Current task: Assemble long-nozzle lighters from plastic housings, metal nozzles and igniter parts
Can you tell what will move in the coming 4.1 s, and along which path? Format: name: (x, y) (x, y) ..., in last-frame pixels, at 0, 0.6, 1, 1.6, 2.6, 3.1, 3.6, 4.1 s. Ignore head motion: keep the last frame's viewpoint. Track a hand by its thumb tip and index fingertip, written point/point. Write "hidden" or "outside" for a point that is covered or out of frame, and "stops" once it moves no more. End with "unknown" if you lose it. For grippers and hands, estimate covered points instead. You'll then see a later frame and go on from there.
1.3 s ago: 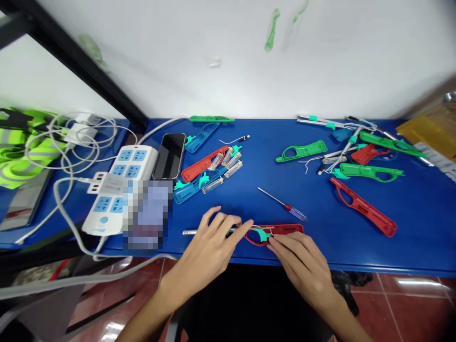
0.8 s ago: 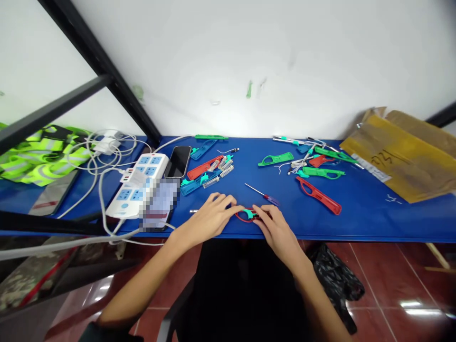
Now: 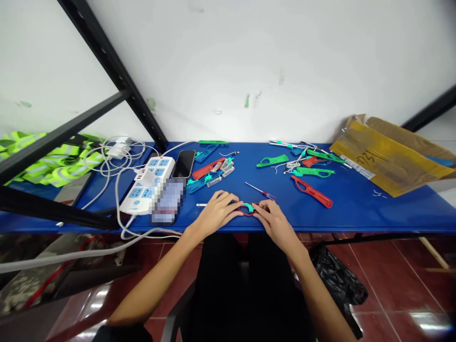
green lighter with metal nozzle: (324, 156) (324, 156) (324, 156) (324, 156) (324, 156) (324, 156) (320, 158) (307, 156)
red lighter housing half: (311, 161) (311, 161) (311, 161) (311, 161) (311, 161) (311, 161) (311, 161) (284, 156)
small clear gas cartridge: (228, 172) (228, 172) (228, 172) hidden hidden (228, 156) (232, 159) (232, 160)
left hand: (242, 213)/(244, 204) (243, 212)/(241, 203) (239, 207)/(237, 200) (244, 168)/(245, 159) (240, 150)/(242, 146) (234, 154)/(231, 151) (239, 158)/(235, 156) (239, 159)/(235, 156)
right hand: (256, 213)/(247, 204) (254, 211)/(248, 206) (240, 178)/(236, 177) (243, 161)/(241, 164) (383, 185)/(380, 189) (338, 151)/(335, 152) (319, 165)/(321, 157) (304, 162)/(303, 156)

